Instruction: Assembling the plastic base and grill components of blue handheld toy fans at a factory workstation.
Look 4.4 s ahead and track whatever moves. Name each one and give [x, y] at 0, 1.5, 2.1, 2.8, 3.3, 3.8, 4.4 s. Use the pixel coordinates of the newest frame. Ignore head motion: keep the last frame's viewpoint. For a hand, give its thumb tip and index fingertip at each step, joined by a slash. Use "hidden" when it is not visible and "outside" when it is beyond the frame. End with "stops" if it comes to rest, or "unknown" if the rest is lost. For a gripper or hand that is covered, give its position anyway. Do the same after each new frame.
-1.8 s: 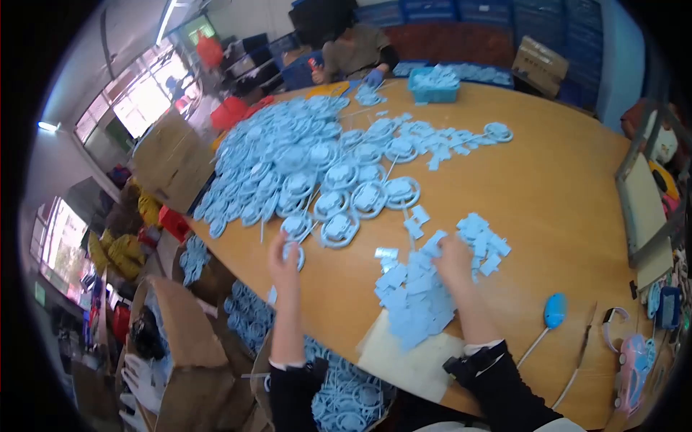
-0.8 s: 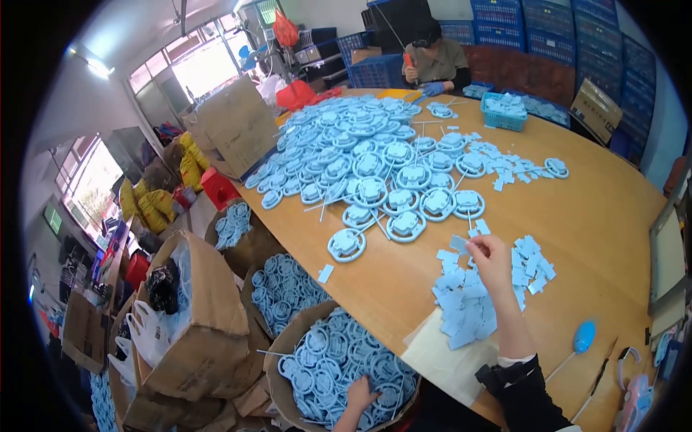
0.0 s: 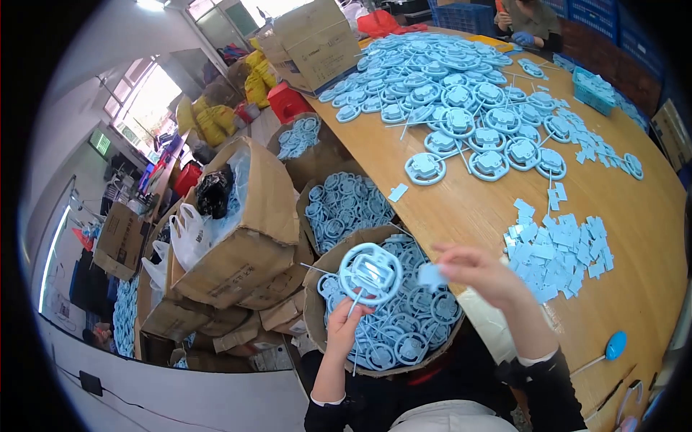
blue round plastic base with rod: [370, 273] [406, 277] [404, 280] [418, 299] [415, 292] [490, 231] hidden
small blue rectangular cover: [432, 275] [419, 276] [412, 282] [423, 302] [416, 297] [487, 232] hidden
left hand: [361, 307]/[371, 311] [413, 305]/[388, 283] [410, 305]/[393, 282] [408, 313]/[402, 292] [416, 312]/[404, 291] [442, 305]/[435, 273] [440, 306]/[443, 293]
right hand: [453, 265]/[447, 264] [426, 304]/[413, 282] [420, 309]/[417, 274] [440, 312]/[424, 279] [427, 306]/[427, 266] [503, 221]/[494, 216] [549, 222]/[562, 203]

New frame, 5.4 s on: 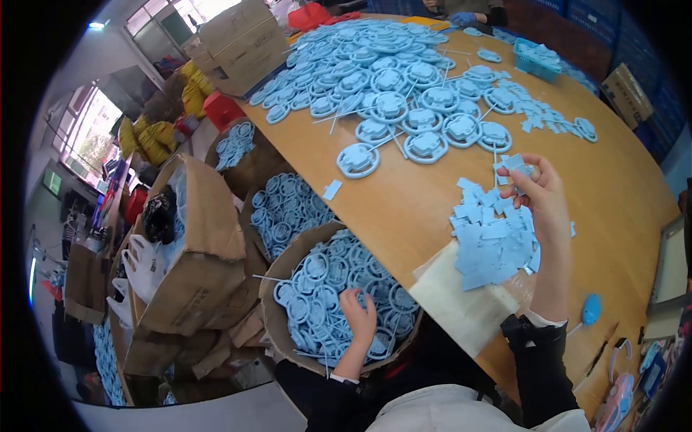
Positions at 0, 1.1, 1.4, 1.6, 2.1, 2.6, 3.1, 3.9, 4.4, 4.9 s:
blue round plastic base with rod: hidden [293, 301] [313, 299] [318, 313] [335, 305] [348, 291] [351, 299] [337, 302] [355, 305] [450, 72]
small blue rectangular cover: [518, 167] [419, 227] [379, 299] [361, 314] [350, 314] [359, 304] [362, 311] [341, 309] [356, 309] [450, 72]
left hand: [369, 299]/[359, 291] [287, 315]/[288, 301] [325, 318]/[276, 297] [336, 339]/[304, 313] [351, 332]/[328, 309] [370, 317]/[336, 290] [378, 322]/[343, 303] [351, 322]/[323, 307] [355, 318]/[339, 302] [390, 303]/[391, 294]
right hand: [515, 170]/[515, 159] [425, 232]/[418, 211] [387, 294]/[376, 282] [369, 314]/[366, 289] [359, 311]/[356, 307] [376, 292]/[370, 283] [373, 297]/[375, 291] [368, 302]/[359, 280] [361, 302]/[365, 278] [462, 84]/[479, 89]

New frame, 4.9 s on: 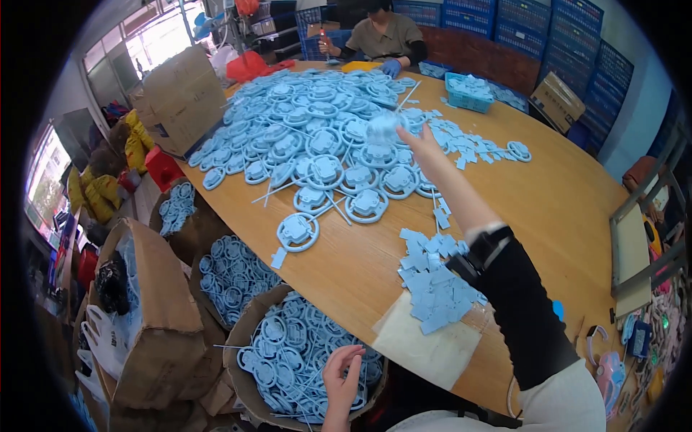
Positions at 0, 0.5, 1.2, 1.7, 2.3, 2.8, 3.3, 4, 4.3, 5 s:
blue round plastic base with rod: hidden hidden hidden hidden [272, 361] [315, 364] [310, 365] [324, 373] [325, 361] [366, 123]
small blue rectangular cover: hidden hidden [433, 250] [410, 251] [335, 359] [328, 369] [320, 370] [325, 376] [326, 363] [366, 123]
left hand: [355, 358]/[355, 350] [335, 364]/[323, 355] [340, 322]/[327, 323] [198, 223]/[204, 217] [286, 384]/[256, 368] [357, 381]/[307, 370] [348, 379]/[305, 370] [336, 388]/[310, 371] [329, 378]/[310, 361] [357, 140]/[336, 131]
right hand: [395, 141]/[411, 140] [415, 289]/[412, 271] [442, 244]/[443, 241] [421, 252]/[421, 238] [354, 365]/[337, 333] [352, 373]/[331, 354] [341, 376]/[326, 356] [343, 376]/[321, 349] [334, 367]/[326, 335] [447, 253]/[460, 241]

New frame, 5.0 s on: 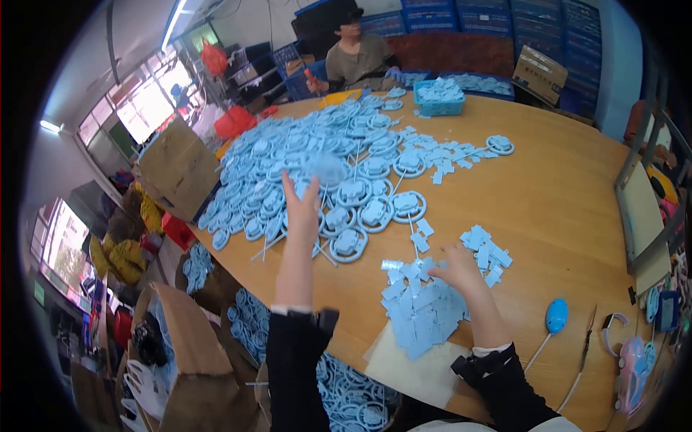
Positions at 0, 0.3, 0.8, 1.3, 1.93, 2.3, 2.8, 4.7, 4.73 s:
blue round plastic base with rod: hidden hidden hidden [321, 396] [301, 390] [328, 391] [308, 395] [323, 389] [325, 389]
small blue rectangular cover: hidden hidden [415, 252] [381, 277] [317, 394] [320, 374] [313, 396] [324, 392] [326, 391]
left hand: [318, 189]/[304, 182] [301, 312]/[294, 306] [364, 399]/[353, 387] [334, 399]/[321, 394] [302, 408]/[289, 388] [331, 402]/[291, 387] [338, 400]/[295, 404] [329, 403]/[311, 395] [328, 403]/[312, 394]
right hand: [433, 272]/[447, 257] [430, 282]/[431, 261] [416, 248]/[421, 245] [385, 265]/[389, 260] [322, 391]/[314, 379] [324, 376]/[316, 364] [323, 397]/[326, 391] [330, 392]/[329, 373] [330, 391]/[330, 375]

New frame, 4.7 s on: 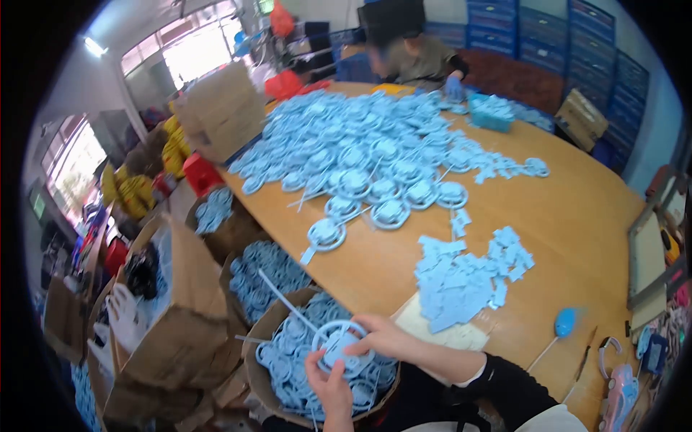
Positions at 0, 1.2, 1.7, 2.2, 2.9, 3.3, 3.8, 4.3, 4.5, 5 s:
blue round plastic base with rod: hidden hidden [344, 382] [309, 393] [340, 378] [378, 356] [384, 341] [352, 337] stops
small blue rectangular cover: hidden hidden [468, 228] [459, 238] [444, 229] [429, 250] [407, 280] [382, 311] [369, 326] [359, 341]
left hand: [342, 364]/[325, 352] [355, 385]/[351, 377] [332, 379]/[330, 375] [298, 385]/[306, 377] [285, 383]/[274, 373] [371, 377]/[358, 369] [361, 350]/[349, 326] [343, 348]/[287, 346] [343, 352]/[314, 335] [371, 356]/[330, 340]
right hand: [349, 351]/[350, 334] [452, 251]/[458, 240] [468, 232]/[469, 226] [466, 239]/[461, 234] [451, 234]/[441, 219] [362, 329]/[352, 313] [372, 317]/[369, 300] [378, 318]/[379, 304] [375, 325]/[373, 310] [367, 340]/[361, 322]

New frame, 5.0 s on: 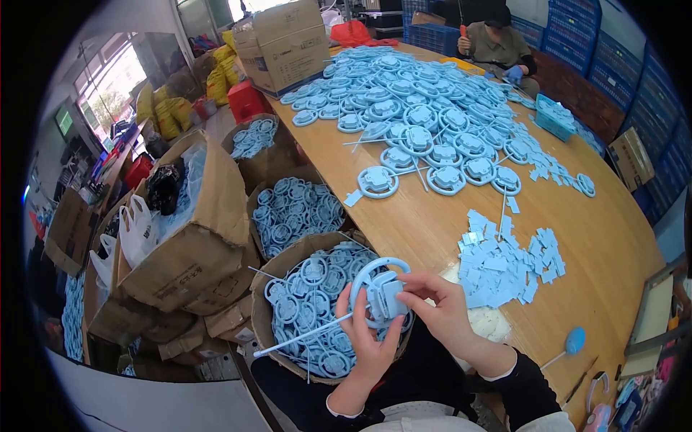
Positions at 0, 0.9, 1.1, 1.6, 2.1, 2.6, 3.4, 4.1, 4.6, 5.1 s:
blue round plastic base with rod: [382, 293] [378, 298] [386, 296] [418, 271] hidden hidden hidden hidden hidden hidden
small blue rectangular cover: [395, 298] [382, 302] [388, 298] [418, 272] hidden hidden hidden hidden hidden hidden
blue round plastic base with rod: hidden hidden hidden hidden hidden hidden [293, 321] [374, 316] [361, 301] [365, 303]
small blue rectangular cover: hidden hidden hidden hidden hidden [500, 226] [481, 211] [397, 281] [377, 307] [377, 310]
left hand: [399, 318]/[362, 290] [398, 317]/[356, 291] [402, 320]/[365, 286] [377, 328]/[367, 297] [344, 344]/[337, 334] [355, 347]/[352, 333] [293, 321]/[290, 328] [371, 342]/[344, 295] [369, 327]/[337, 301] [373, 329]/[342, 306]
right hand: [403, 298]/[401, 278] [404, 297]/[399, 274] [397, 300]/[400, 271] [429, 251]/[427, 248] [461, 228]/[471, 211] [489, 230]/[498, 225] [484, 213]/[487, 209] [397, 293]/[387, 284] [391, 329]/[379, 310] [390, 337]/[381, 323]

